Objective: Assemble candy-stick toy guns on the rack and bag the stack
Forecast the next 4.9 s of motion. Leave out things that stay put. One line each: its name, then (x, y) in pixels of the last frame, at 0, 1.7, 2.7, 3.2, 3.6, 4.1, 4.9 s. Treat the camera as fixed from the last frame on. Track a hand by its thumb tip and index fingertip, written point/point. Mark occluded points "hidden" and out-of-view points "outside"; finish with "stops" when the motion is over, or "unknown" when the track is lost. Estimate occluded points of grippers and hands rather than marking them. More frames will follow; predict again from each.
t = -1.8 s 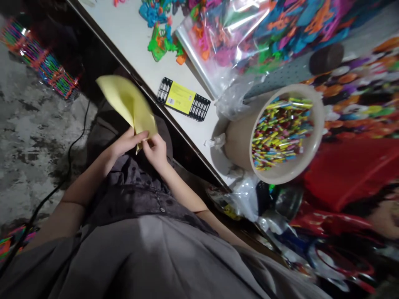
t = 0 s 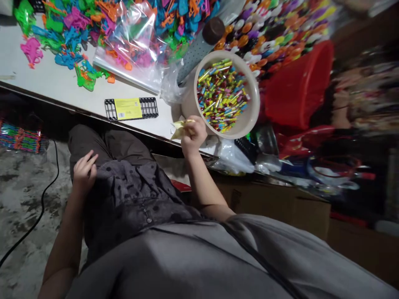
pale yellow backing paper: (181, 129) (171, 118) stops
black plastic rack: (131, 109) (124, 114) stops
green and blue toy gun: hidden hidden (64, 69) (98, 146) (93, 156) (109, 167) (111, 116)
yellow candy stick: hidden hidden hidden (187, 102) (114, 144) (117, 151) (144, 134)
left hand: (96, 165)/(100, 154) (127, 123)/(118, 108) (66, 66)/(61, 62) (91, 138)/(93, 140) (102, 156)/(90, 151) (108, 170)/(108, 167) (114, 127)/(109, 115)
right hand: (185, 127)/(177, 123) (204, 105)/(202, 98) (210, 101)/(210, 100) (191, 107)/(197, 107) (118, 145)/(114, 145) (122, 153)/(116, 151) (144, 138)/(143, 132)

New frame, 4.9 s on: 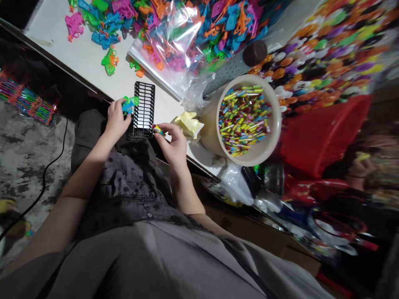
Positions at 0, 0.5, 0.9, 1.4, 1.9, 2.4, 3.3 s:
green and blue toy gun: (130, 105) (122, 102) (105, 140) (106, 136) (102, 133) (119, 142) (119, 141)
yellow candy stick: (158, 130) (235, 114) hidden hidden hidden hidden hidden
blue candy stick: hidden hidden hidden hidden (242, 114) (147, 135) (134, 142)
left hand: (130, 116)/(129, 103) (123, 109)/(118, 94) (104, 141)/(92, 116) (110, 135)/(94, 112) (104, 131)/(92, 117) (126, 139)/(118, 129) (125, 138)/(117, 133)
right hand: (157, 134)/(158, 128) (224, 124)/(227, 116) (210, 133)/(215, 126) (220, 125)/(221, 123) (241, 116)/(241, 116) (149, 140)/(142, 133) (136, 150)/(128, 142)

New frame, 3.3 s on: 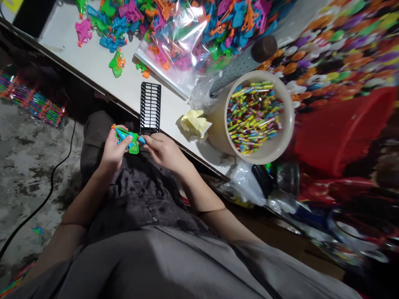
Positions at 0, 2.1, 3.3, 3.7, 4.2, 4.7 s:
green and blue toy gun: (127, 139) (147, 90) stops
green and orange toy gun: (117, 63) (112, 113) (125, 135) (128, 133) (144, 101) (147, 99)
orange toy gun with green barrel: (143, 70) (143, 70) (143, 70) (143, 70) (143, 70) (135, 60)
blue candy stick: (142, 140) (151, 103) (151, 103) (151, 103) hidden hidden
yellow candy stick: hidden (207, 109) (140, 127) (143, 128) (158, 104) (158, 99)
yellow candy stick: hidden hidden (155, 128) (160, 130) (170, 111) (165, 106)
left hand: (133, 136)/(125, 131) (117, 115)/(115, 117) (130, 131)/(123, 130) (133, 128)/(126, 127) (147, 96)/(143, 95) (138, 80)/(143, 75)
right hand: (145, 148)/(136, 140) (215, 99)/(208, 106) (144, 128)/(145, 126) (148, 128)/(147, 128) (162, 106)/(160, 105) (161, 102)/(158, 100)

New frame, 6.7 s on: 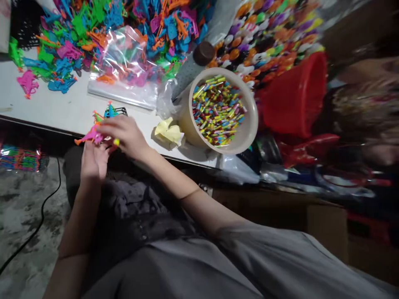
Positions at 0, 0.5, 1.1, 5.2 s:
pink and orange toy gun: (94, 135) (102, 167) (104, 165) (111, 122)
yellow candy stick: (117, 142) (125, 152) (123, 158) (125, 135)
left hand: (91, 139)/(101, 131) (106, 166)/(102, 160) (111, 165)/(108, 155) (122, 171)/(115, 158)
right hand: (107, 131)/(97, 125) (122, 167)/(120, 156) (123, 173)/(115, 165) (223, 114)/(211, 116)

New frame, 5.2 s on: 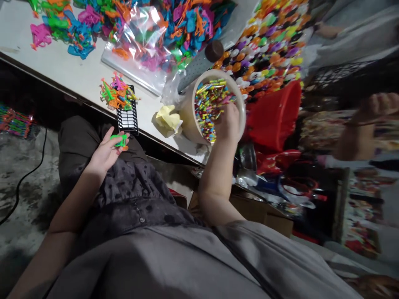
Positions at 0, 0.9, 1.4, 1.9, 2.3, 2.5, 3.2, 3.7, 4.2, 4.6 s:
green and blue toy gun: (120, 141) (114, 152) (107, 143) (102, 147) (104, 148) (104, 147) (104, 88) (109, 83) hidden hidden
green and blue toy gun: hidden hidden hidden hidden hidden hidden hidden (40, 20) (101, 112) (92, 133)
pink candy stick: hidden (125, 137) (123, 134) (121, 142) (118, 144) (118, 144) hidden hidden hidden hidden
yellow candy stick: hidden hidden (130, 137) (130, 144) (130, 146) (129, 146) (134, 135) (138, 128) (127, 129) (116, 130)
left hand: (122, 137)/(116, 125) (113, 150)/(108, 148) (100, 142)/(95, 137) (109, 146)/(103, 143) (109, 147)/(103, 144) (110, 146)/(103, 144) (105, 88)/(93, 76) (45, 22)/(42, 10) (95, 97)/(93, 93) (61, 136)/(83, 126)
right hand: (220, 105)/(210, 107) (120, 135)/(122, 142) (113, 137)/(119, 141) (116, 145)/(118, 141) (115, 146)/(113, 146) (115, 146)/(113, 147) (137, 102)/(133, 106) (128, 124)/(123, 124) (123, 107)/(118, 103) (97, 132)/(102, 134)

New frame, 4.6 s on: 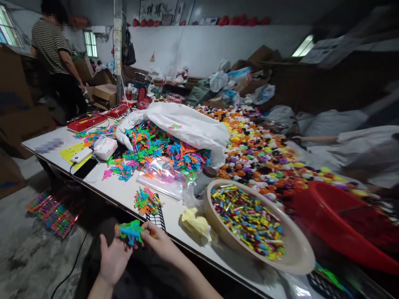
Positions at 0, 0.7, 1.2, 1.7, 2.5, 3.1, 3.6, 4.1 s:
green and blue toy gun: (131, 233) (135, 235) (139, 234) (142, 230) (150, 194) stops
blue and green toy gun: hidden hidden hidden hidden hidden (124, 170) (119, 172) (115, 200)
left hand: (115, 234)/(127, 227) (139, 238)/(135, 230) (145, 237)/(141, 231) (147, 225)/(144, 220) (148, 190)/(140, 186) (126, 174)/(126, 171) (115, 173)/(116, 169) (109, 202)/(108, 200)
right hand: (137, 233)/(140, 235) (149, 237)/(147, 233) (154, 238)/(150, 235) (156, 227)/(153, 229) (228, 231)/(227, 230) (232, 213)/(237, 218) (241, 213)/(239, 216) (238, 215)/(240, 219)

